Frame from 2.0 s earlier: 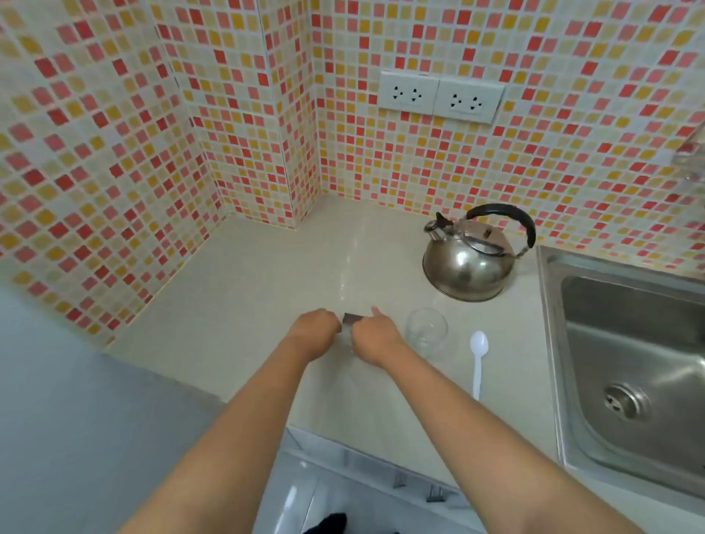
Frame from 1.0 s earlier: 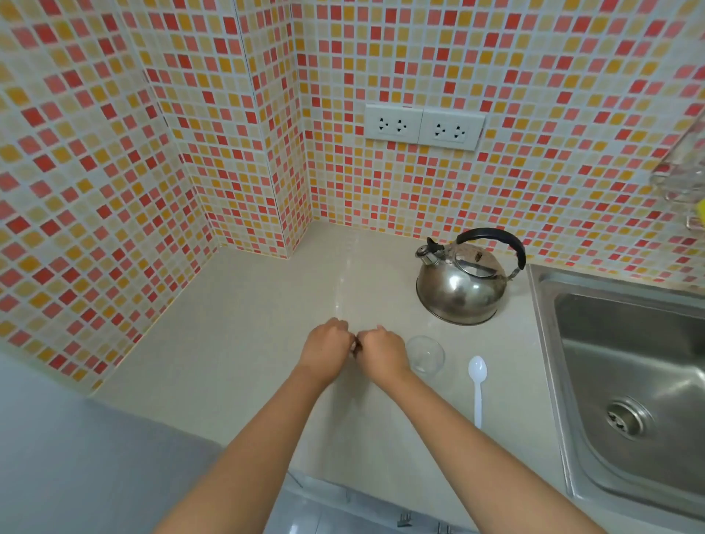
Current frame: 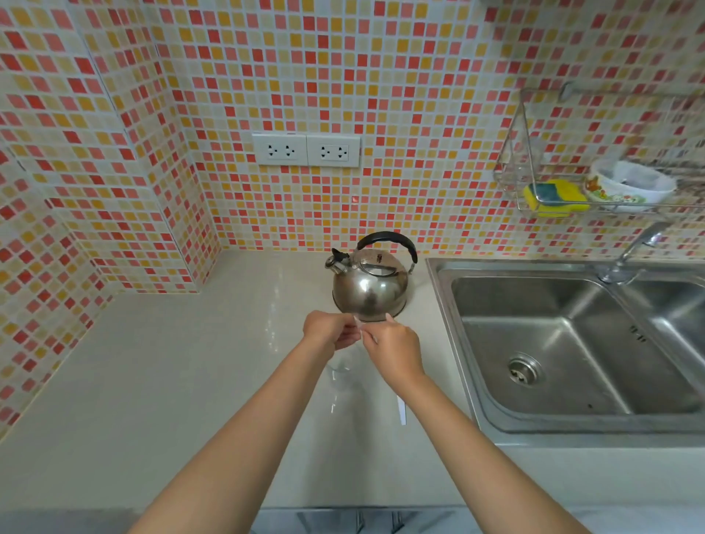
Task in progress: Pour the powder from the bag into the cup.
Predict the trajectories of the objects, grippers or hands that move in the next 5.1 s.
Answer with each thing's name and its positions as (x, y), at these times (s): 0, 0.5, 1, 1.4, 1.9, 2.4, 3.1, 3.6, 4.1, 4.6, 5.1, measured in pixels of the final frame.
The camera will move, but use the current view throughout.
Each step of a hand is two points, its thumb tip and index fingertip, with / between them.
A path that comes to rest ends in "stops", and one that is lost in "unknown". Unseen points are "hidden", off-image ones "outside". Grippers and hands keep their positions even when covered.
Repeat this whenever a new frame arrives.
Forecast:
small clear plastic powder bag: (358, 326) (352, 332) (340, 346) (352, 337) (355, 328) (355, 330) (356, 330) (360, 328) (351, 327) (349, 328) (317, 327)
left hand: (353, 327)/(355, 330) (357, 322)/(354, 325) (347, 326)/(347, 334) (354, 326)/(353, 335) (348, 330)/(353, 330) (351, 330)/(356, 329) (343, 327)/(344, 333) (356, 322)/(359, 311) (367, 341)/(354, 307) (361, 339)/(360, 309) (334, 340)/(330, 310)
right hand: (367, 328)/(365, 340) (356, 333)/(353, 327) (360, 338)/(352, 339) (370, 335)/(364, 343) (368, 334)/(366, 345) (369, 334)/(362, 342) (369, 336)/(363, 342) (379, 330)/(372, 342) (364, 318)/(357, 330) (356, 318)/(359, 327) (407, 375)/(415, 381)

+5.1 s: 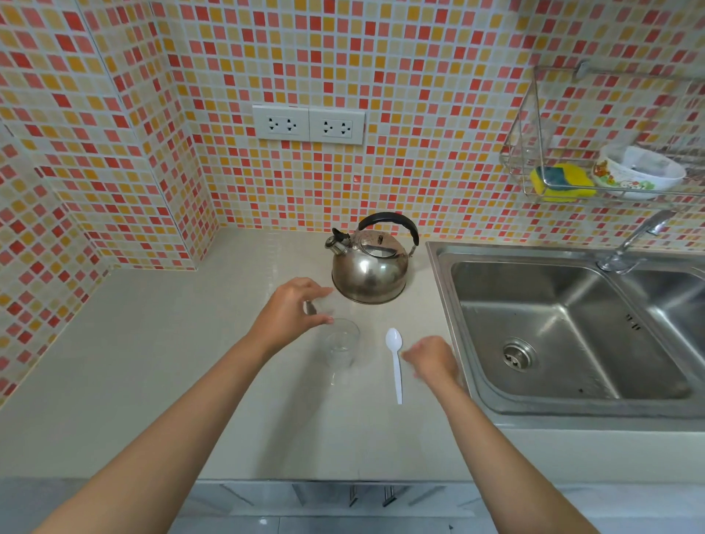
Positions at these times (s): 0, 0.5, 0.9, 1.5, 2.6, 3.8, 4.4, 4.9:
small clear plastic powder bag: (316, 306) (306, 311) (316, 303) (331, 320) (344, 337) (351, 336) (332, 322) (334, 321)
white plastic spoon: (397, 361) (397, 353) (399, 305) (367, 328) (374, 341) (376, 340) (373, 330) (373, 331)
left hand: (334, 319)/(330, 289) (324, 327)/(320, 296) (332, 321)/(331, 289) (337, 335)/(343, 308) (333, 319)/(338, 323) (336, 319)/(343, 324) (329, 330)/(341, 303) (336, 331)/(342, 304)
right hand: (405, 356)/(412, 362) (404, 368)/(405, 372) (416, 324)/(407, 313) (384, 332)/(373, 324) (392, 343)/(380, 341) (394, 342)/(384, 346) (391, 334)/(381, 331) (398, 339)/(390, 349)

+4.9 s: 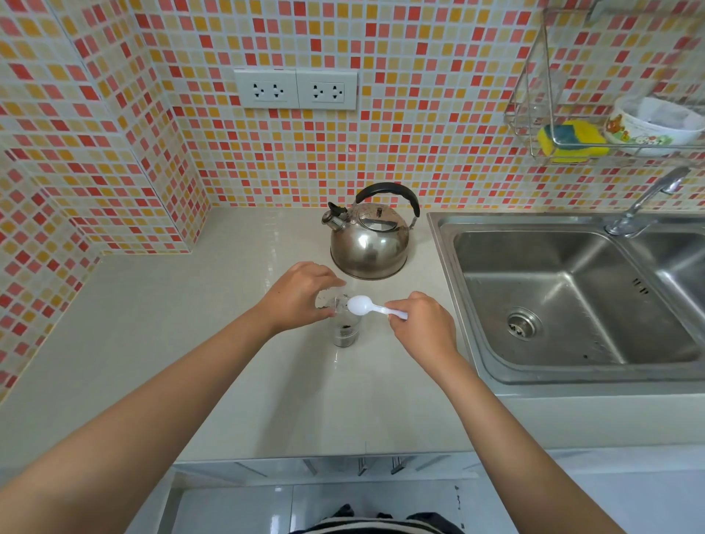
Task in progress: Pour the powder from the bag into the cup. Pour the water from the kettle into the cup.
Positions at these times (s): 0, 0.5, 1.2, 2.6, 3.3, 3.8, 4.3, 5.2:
small clear plastic powder bag: (335, 299) (337, 298) (331, 295) (347, 302) (347, 315) (349, 319) (349, 326) (343, 334)
white plastic spoon: (376, 308) (375, 313) (403, 317) (399, 353) stops
left hand: (337, 310)/(342, 282) (338, 310)/(344, 282) (338, 308)/(337, 278) (358, 308)/(348, 287) (344, 300)/(342, 296) (347, 303)/(347, 305) (338, 307)/(333, 309) (338, 319)/(336, 319)
right hand: (401, 315)/(394, 325) (401, 318)/(391, 333) (408, 327)/(402, 328) (367, 301)/(361, 309) (359, 297)/(358, 297) (354, 303)/(354, 303) (357, 310)/(355, 310) (354, 320)/(355, 319)

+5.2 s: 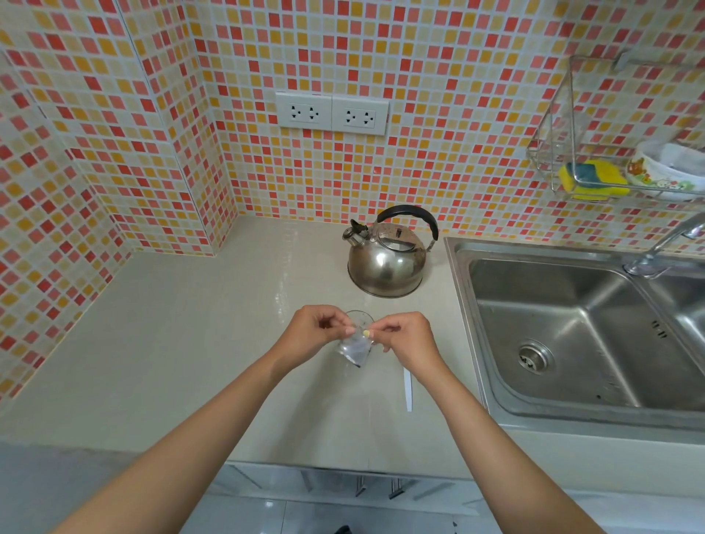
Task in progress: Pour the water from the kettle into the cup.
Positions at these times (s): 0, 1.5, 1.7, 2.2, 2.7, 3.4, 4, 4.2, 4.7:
small clear plastic powder bag: (356, 347) (289, 347) stops
steel kettle with black handle: (387, 259) (387, 259) (387, 259) (387, 259) (387, 259) (387, 259) (389, 254) (401, 244) (435, 258)
left hand: (353, 332)/(351, 332) (279, 338)/(281, 330) (281, 339)/(280, 330) (284, 318)/(281, 310) (333, 239)/(330, 231) (354, 223)/(351, 225) (356, 218)/(353, 213) (362, 207)/(361, 203) (380, 218)/(381, 210)
right hand: (368, 335)/(369, 334) (309, 352)/(312, 356) (310, 352)/(312, 354) (315, 358)/(321, 357) (425, 270)/(442, 261) (400, 221)/(402, 216) (399, 213)/(395, 200) (407, 200)/(406, 184) (433, 200)/(425, 176)

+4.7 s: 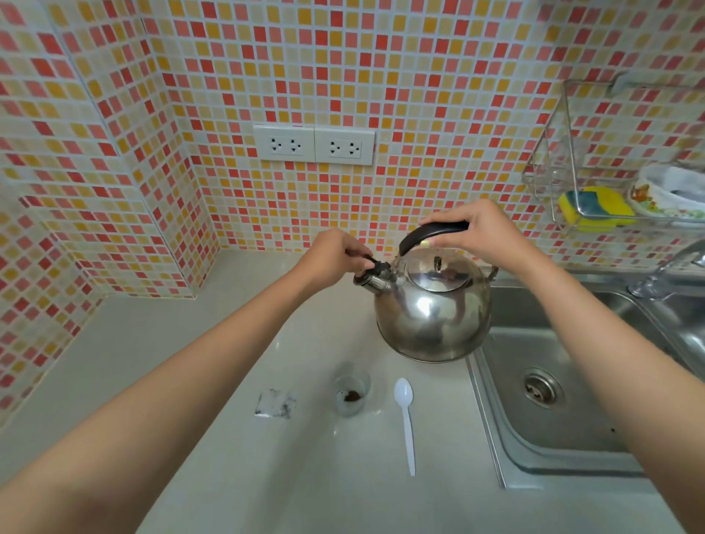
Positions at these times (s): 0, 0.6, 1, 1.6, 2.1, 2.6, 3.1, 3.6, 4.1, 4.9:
steel kettle with black handle: (433, 304) (443, 388) (449, 396) (447, 396) (448, 394) (449, 393) (445, 392) (449, 389) (453, 389) (454, 386)
left hand: (370, 263)/(371, 253) (367, 338)/(369, 327) (367, 354)/(368, 338) (360, 361)/(361, 344) (357, 362)/(357, 345) stops
right hand: (428, 245)/(417, 221) (412, 322)/(402, 305) (400, 332)/(392, 311) (386, 337)/(379, 321) (379, 335)/(373, 322) (372, 336)/(370, 323) (367, 337)/(364, 325) stops

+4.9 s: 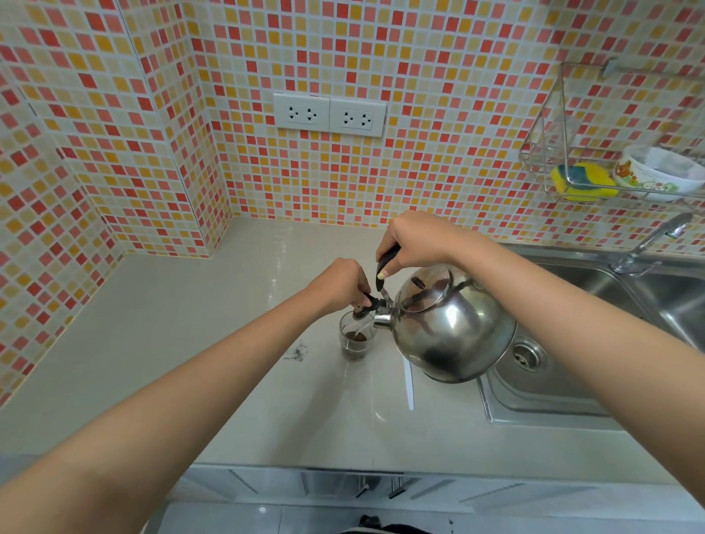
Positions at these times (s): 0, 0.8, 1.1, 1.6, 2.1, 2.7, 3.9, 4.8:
steel kettle with black handle: (453, 322) (452, 322) (453, 323) (451, 325) (450, 326) (446, 325) (420, 257) (395, 249)
left hand: (365, 304)/(365, 293) (365, 305)/(365, 294) (366, 305)/(366, 295) (364, 306)/(364, 295) (363, 306)/(363, 295) (363, 303)/(365, 295) (371, 225)/(369, 217) (356, 221)/(357, 217)
right hand: (379, 273)/(377, 265) (380, 272)/(376, 264) (380, 274)/(376, 265) (378, 275)/(374, 266) (377, 275)/(374, 267) (406, 276)/(398, 269) (430, 210)/(421, 203) (416, 216)/(402, 211)

